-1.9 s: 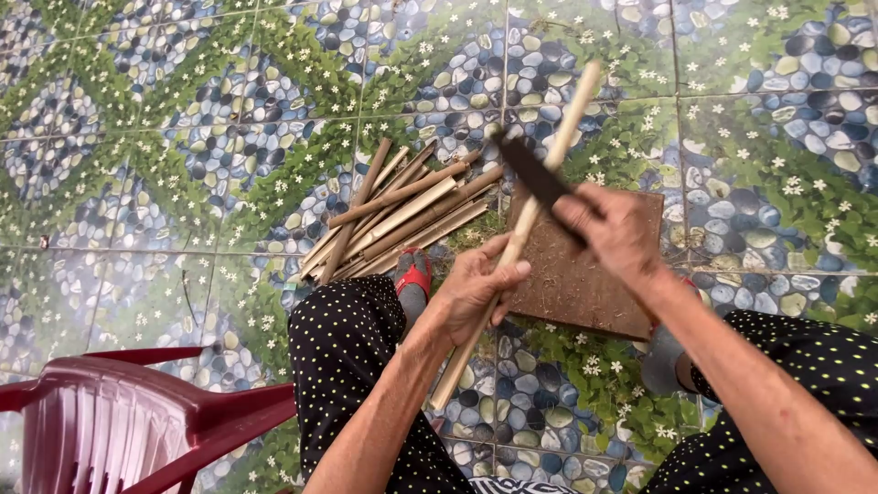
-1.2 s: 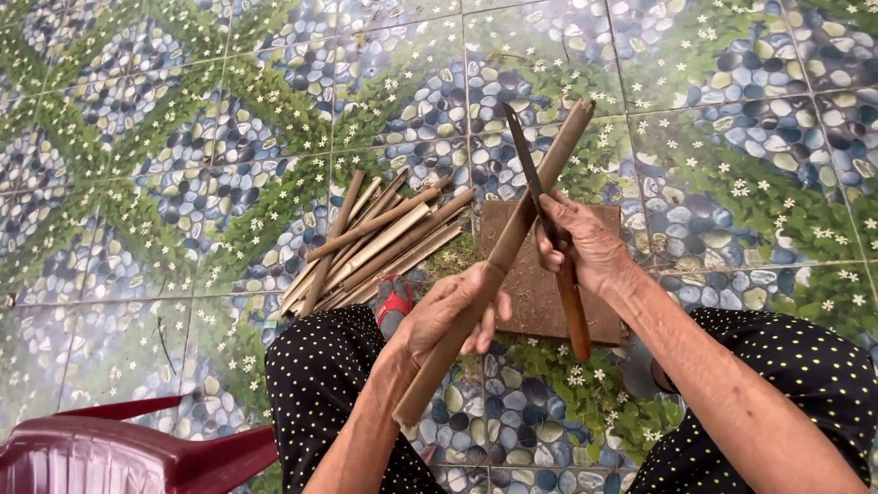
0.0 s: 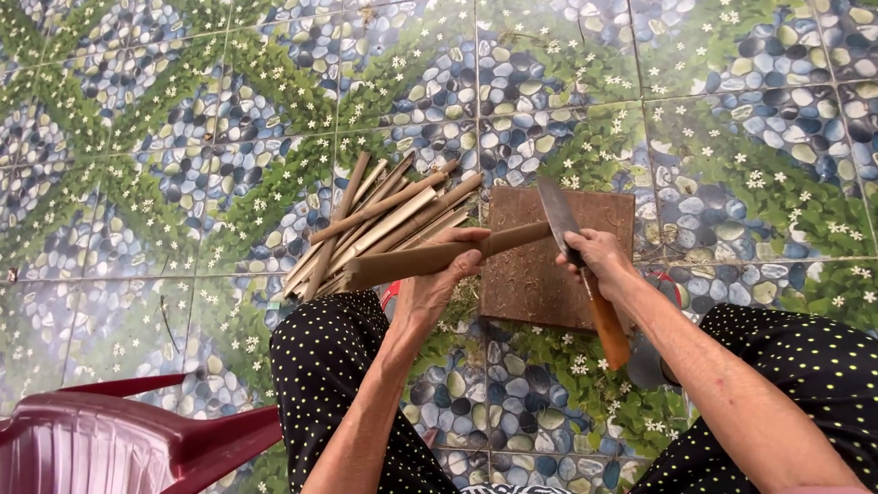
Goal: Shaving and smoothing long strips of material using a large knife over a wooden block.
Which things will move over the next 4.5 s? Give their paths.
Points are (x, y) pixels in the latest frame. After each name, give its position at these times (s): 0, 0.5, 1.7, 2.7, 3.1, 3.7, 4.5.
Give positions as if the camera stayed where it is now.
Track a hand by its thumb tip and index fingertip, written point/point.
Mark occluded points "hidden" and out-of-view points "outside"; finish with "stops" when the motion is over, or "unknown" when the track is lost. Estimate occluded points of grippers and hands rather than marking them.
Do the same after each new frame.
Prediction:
large knife with orange wooden handle: (576, 261) (587, 268) (576, 264) (547, 291) (568, 276) (579, 230) (558, 242)
split bamboo strip: (460, 252) (465, 251) (463, 250) (476, 249) (469, 235) (505, 293) (492, 274)
left hand: (486, 250)/(487, 229) (481, 257)/(485, 231) (489, 256)/(495, 231) (497, 257)/(478, 211) (502, 255)/(500, 241) (524, 256)/(533, 222) (511, 271)/(508, 240)
right hand: (566, 233)/(568, 237) (584, 241)/(585, 244) (572, 240)/(570, 248) (539, 260)/(537, 266) (561, 246)/(565, 245) (550, 203)/(556, 228) (554, 246)/(542, 225)

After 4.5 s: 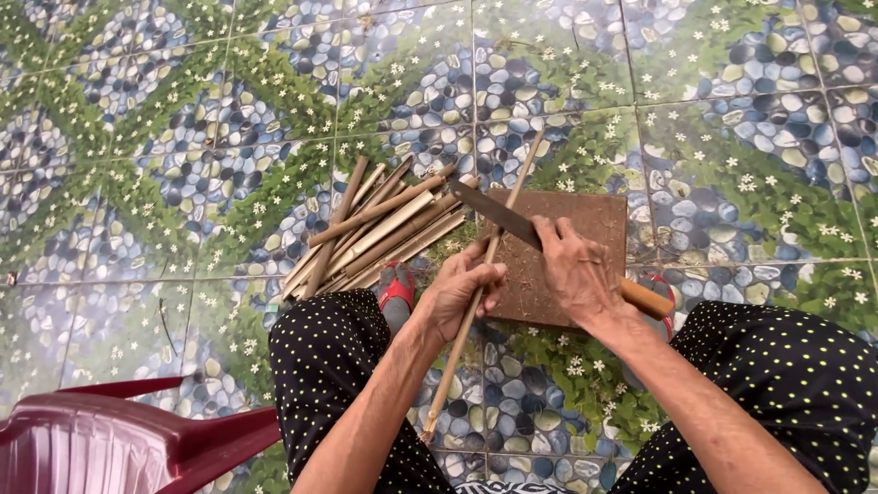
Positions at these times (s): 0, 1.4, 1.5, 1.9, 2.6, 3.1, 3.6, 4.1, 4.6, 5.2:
large knife with orange wooden handle: (549, 243) (551, 239) (551, 241) (616, 190) (546, 215) (557, 232) (584, 204) (600, 194) (639, 170) (705, 121)
split bamboo strip: (484, 274) (487, 276) (489, 281) (506, 304) (490, 255) (494, 254) (504, 267) (511, 272) (521, 287) (538, 299)
left hand: (502, 271)/(500, 241) (498, 273)/(511, 246) (508, 273)/(523, 257) (521, 315)/(534, 262) (504, 281)/(488, 243) (508, 281)/(496, 255) (523, 294)/(515, 267) (537, 300)/(529, 274) (541, 320)/(536, 293) (554, 349)/(546, 321)
right hand: (545, 247)/(533, 226) (543, 241)/(536, 224) (548, 239)/(538, 224) (616, 192)/(607, 188) (544, 218)/(534, 191) (521, 231)/(531, 203) (551, 199)/(567, 180) (564, 184)/(582, 166) (609, 147)/(654, 117) (701, 112)/(707, 112)

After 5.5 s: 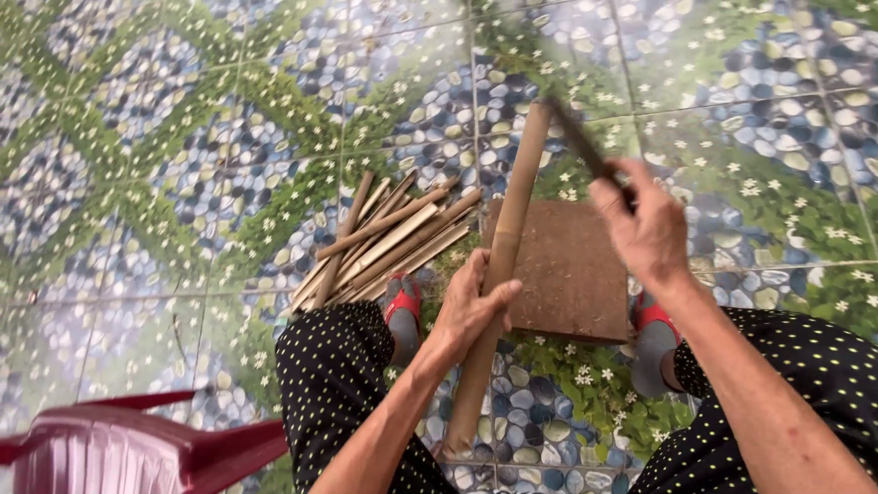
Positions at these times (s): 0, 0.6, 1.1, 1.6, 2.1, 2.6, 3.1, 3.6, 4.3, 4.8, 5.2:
large knife with orange wooden handle: (615, 185) (588, 214) (608, 196) (618, 184) (568, 228) (623, 193) (653, 178) (572, 227) (587, 221) (577, 224) (643, 178)
split bamboo strip: (498, 277) (504, 261) (517, 273) (499, 265) (489, 257) (508, 265) (515, 288) (491, 267) (500, 267) (504, 266) (527, 296)
left hand: (520, 283)/(511, 267) (509, 286)/(511, 235) (515, 298)/(522, 249) (499, 288)/(493, 243) (493, 281)/(481, 255) (513, 299)/(505, 268) (530, 315)/(521, 282) (508, 285)/(496, 245) (514, 287)/(512, 257) (516, 283)/(513, 247) (539, 312)/(542, 280)
right hand: (590, 188)/(601, 170) (551, 216)/(561, 195) (573, 194)/(587, 180) (591, 189)/(598, 173) (542, 231)/(552, 207) (583, 184)/(603, 166) (616, 160)/(639, 151) (538, 224)/(547, 206) (550, 219)/(559, 194) (540, 223)/(553, 206) (612, 170)/(628, 143)

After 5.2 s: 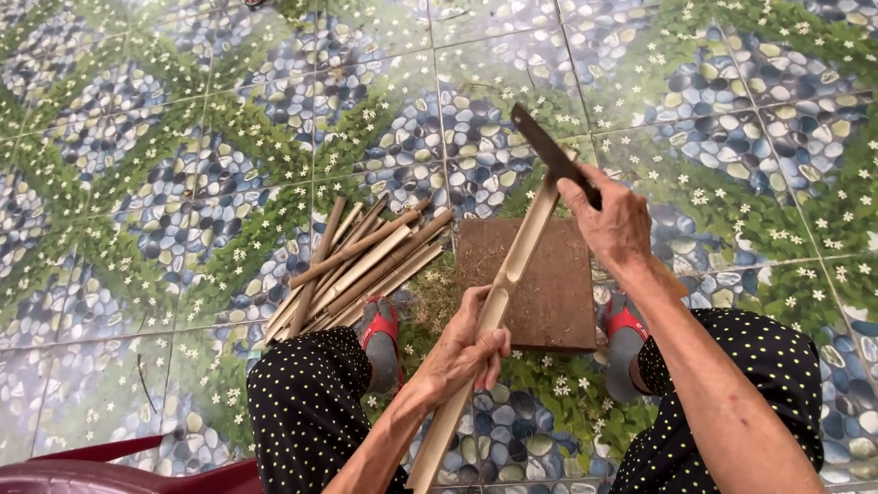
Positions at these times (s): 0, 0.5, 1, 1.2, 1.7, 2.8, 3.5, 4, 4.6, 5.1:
large knife with orange wooden handle: (593, 195) (536, 212) (539, 246) (534, 265) (548, 285) (512, 298) (527, 310) (523, 305) (544, 291) (505, 300)
split bamboo strip: (492, 313) (403, 215) (384, 258) (401, 263) (416, 259) (426, 274) (433, 274) (422, 271) stops
left hand: (504, 328)/(506, 296) (430, 258)/(429, 244) (417, 249)/(417, 243) (422, 252)/(426, 245) (415, 246)/(423, 240) (427, 271)/(430, 258) (431, 274)/(431, 260) (424, 266)/(422, 255) (404, 261)/(400, 250) (404, 262)/(402, 250)
right hand: (563, 189)/(577, 164) (523, 206)/(526, 202) (508, 242)/(513, 228) (518, 256)/(517, 266) (542, 263)/(542, 264) (499, 272)/(504, 281) (521, 291)/(515, 287) (515, 285)/(512, 286) (540, 277)/(540, 281) (490, 281)/(493, 288)

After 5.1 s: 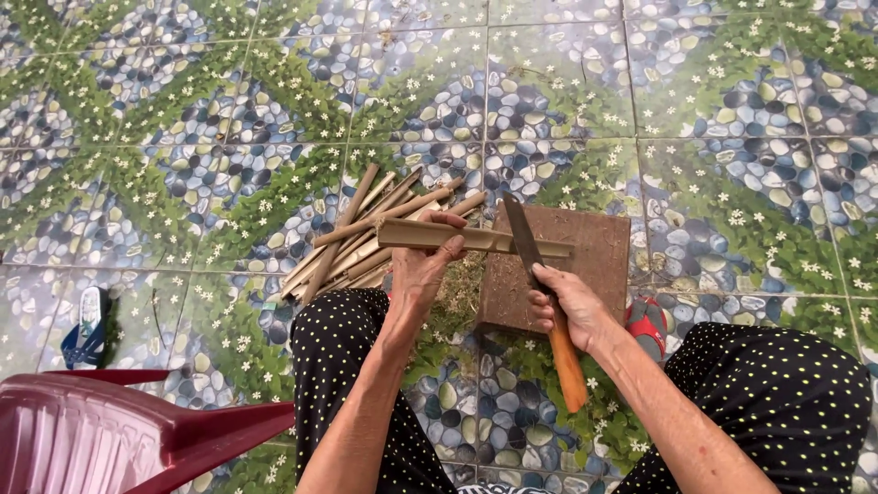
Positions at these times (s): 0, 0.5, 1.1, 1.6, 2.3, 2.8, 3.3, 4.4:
large knife with orange wooden handle: (543, 288) (568, 283) (566, 294) (553, 288) (524, 300) (558, 287) (545, 287) (526, 283)
left hand: (464, 232)/(462, 220) (492, 251)/(478, 228) (464, 226)/(448, 223) (467, 231)/(449, 227) (471, 233)/(451, 229) (457, 220)/(446, 222) (453, 222)/(450, 217) (446, 216)/(446, 212)
right hand: (532, 267)/(533, 274) (561, 265)/(563, 272) (562, 275)/(563, 284) (550, 267)/(549, 280) (515, 271)/(514, 289) (556, 266)/(556, 276) (542, 264)/(544, 279) (518, 258)/(519, 277)

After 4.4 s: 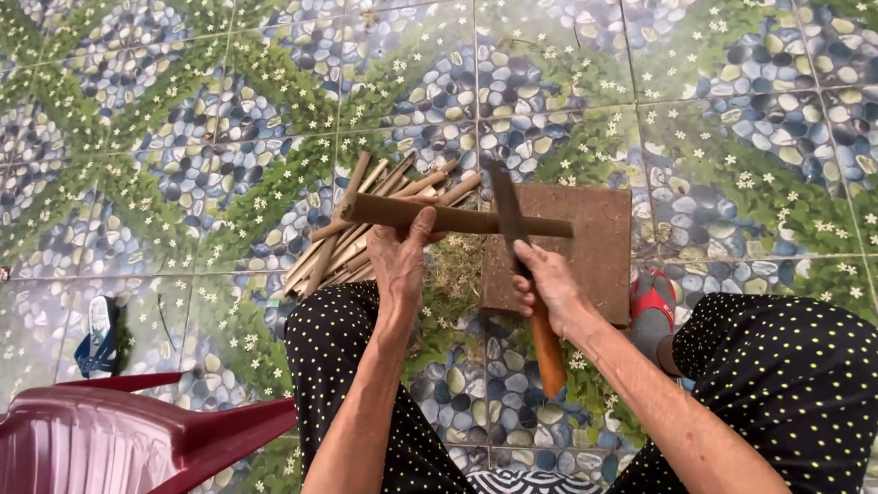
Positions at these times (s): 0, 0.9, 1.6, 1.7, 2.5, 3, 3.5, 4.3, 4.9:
large knife with orange wooden handle: (523, 266) (547, 263) (528, 265) (559, 262) (483, 277) (533, 262) (534, 267) (546, 258) (610, 201)
split bamboo strip: (464, 221) (466, 217) (460, 217) (458, 215) (456, 218) (459, 213) (460, 215) (511, 271) (573, 221)
left hand: (432, 205)/(431, 200) (436, 209)/(422, 203) (428, 204)/(414, 203) (423, 206)/(411, 204) (409, 211)/(396, 212) (429, 200)/(414, 204) (428, 203)/(429, 200) (491, 204)/(501, 211) (575, 241)/(587, 211)
right hand: (514, 241)/(515, 260) (546, 237)/(540, 255) (520, 236)/(521, 256) (557, 241)/(553, 258) (477, 253)/(475, 269) (531, 237)/(526, 257) (521, 250)/(517, 264) (510, 261)/(513, 243) (591, 176)/(604, 197)

